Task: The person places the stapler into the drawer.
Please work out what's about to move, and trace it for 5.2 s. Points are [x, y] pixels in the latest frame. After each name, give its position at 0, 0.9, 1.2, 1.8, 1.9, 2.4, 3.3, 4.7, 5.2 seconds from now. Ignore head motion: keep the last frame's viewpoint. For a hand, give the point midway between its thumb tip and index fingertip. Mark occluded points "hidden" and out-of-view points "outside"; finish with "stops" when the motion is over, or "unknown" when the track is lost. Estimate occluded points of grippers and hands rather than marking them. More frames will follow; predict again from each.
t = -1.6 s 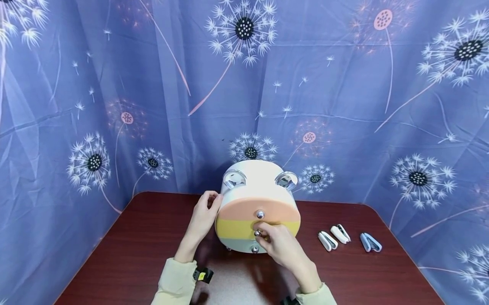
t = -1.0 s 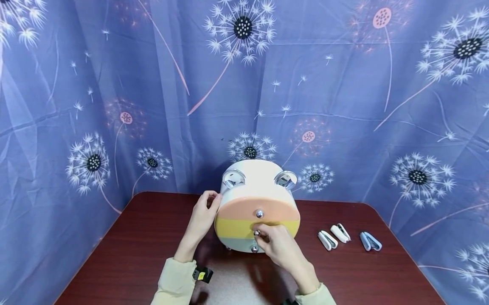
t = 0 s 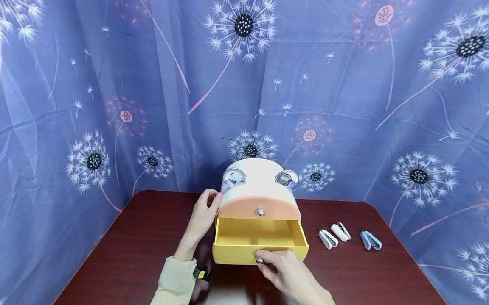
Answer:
yellow drawer: [259, 242] [260, 251] stops
right hand: [261, 265] [263, 285] [263, 288] [273, 288] [279, 283] [323, 241] [358, 225] [367, 236] [370, 230]

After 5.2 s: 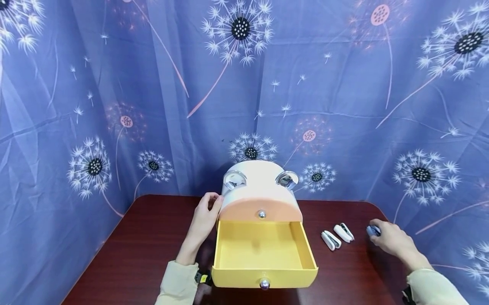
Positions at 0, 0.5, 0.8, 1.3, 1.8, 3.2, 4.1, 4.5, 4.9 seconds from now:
blue mini stapler: [374, 231] [369, 220] [361, 216] [336, 215] [298, 222] [233, 249] [236, 254] stops
right hand: [373, 230] [365, 220] [356, 212] [331, 214] [293, 222] [233, 249] [240, 256] [240, 256] [236, 257]

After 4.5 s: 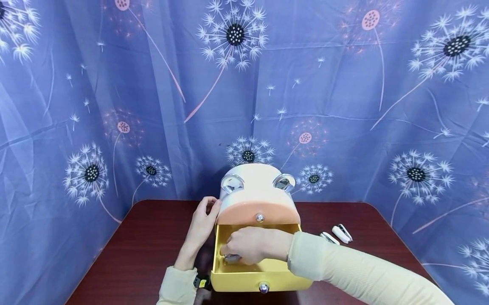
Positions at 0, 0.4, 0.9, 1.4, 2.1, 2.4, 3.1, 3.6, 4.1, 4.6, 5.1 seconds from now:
pinkish-white mini stapler: [342, 234] [342, 234] [342, 234] [342, 234] [342, 234] [342, 234] [341, 234] [340, 232] [342, 231] [346, 222] [343, 215]
right hand: [238, 259] [234, 260] [244, 243] [296, 218] [347, 214] [353, 217] [347, 229] [343, 231] [345, 231] [348, 223] [346, 215]

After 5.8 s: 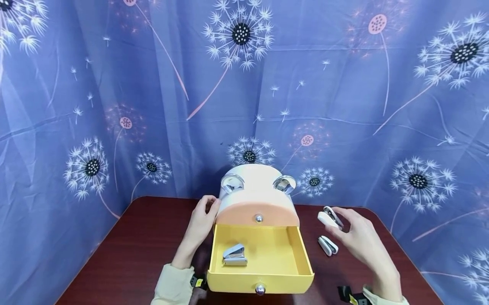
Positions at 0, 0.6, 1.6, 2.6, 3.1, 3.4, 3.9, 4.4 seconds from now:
pinkish-white mini stapler: [331, 219] [300, 230] [263, 256] [258, 259] stops
right hand: [331, 218] [298, 231] [265, 256] [258, 264] [262, 251] [272, 242] [308, 220] [326, 219]

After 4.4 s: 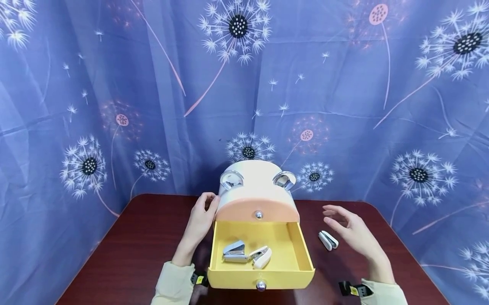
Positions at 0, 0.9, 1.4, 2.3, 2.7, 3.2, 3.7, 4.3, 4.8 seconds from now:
cream-white mini stapler: [329, 241] [327, 240] [327, 239] [329, 222] [330, 217] [323, 217] [301, 226] [282, 235] [278, 242]
right hand: [326, 214] [330, 233] [331, 241] [331, 226] [330, 219] [324, 218] [301, 228] [284, 238] [282, 245]

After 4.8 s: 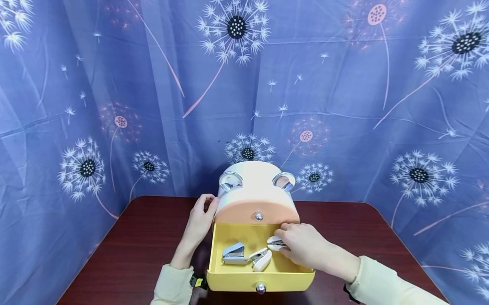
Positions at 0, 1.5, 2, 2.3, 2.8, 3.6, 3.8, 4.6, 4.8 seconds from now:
yellow drawer: [259, 258] [259, 258] [259, 258] [259, 258] [259, 256] [259, 254] [260, 252] [257, 242] [256, 239]
right hand: [282, 247] [278, 244] [273, 258] [267, 281] [263, 297] [264, 287] [263, 281] [260, 260] [259, 254]

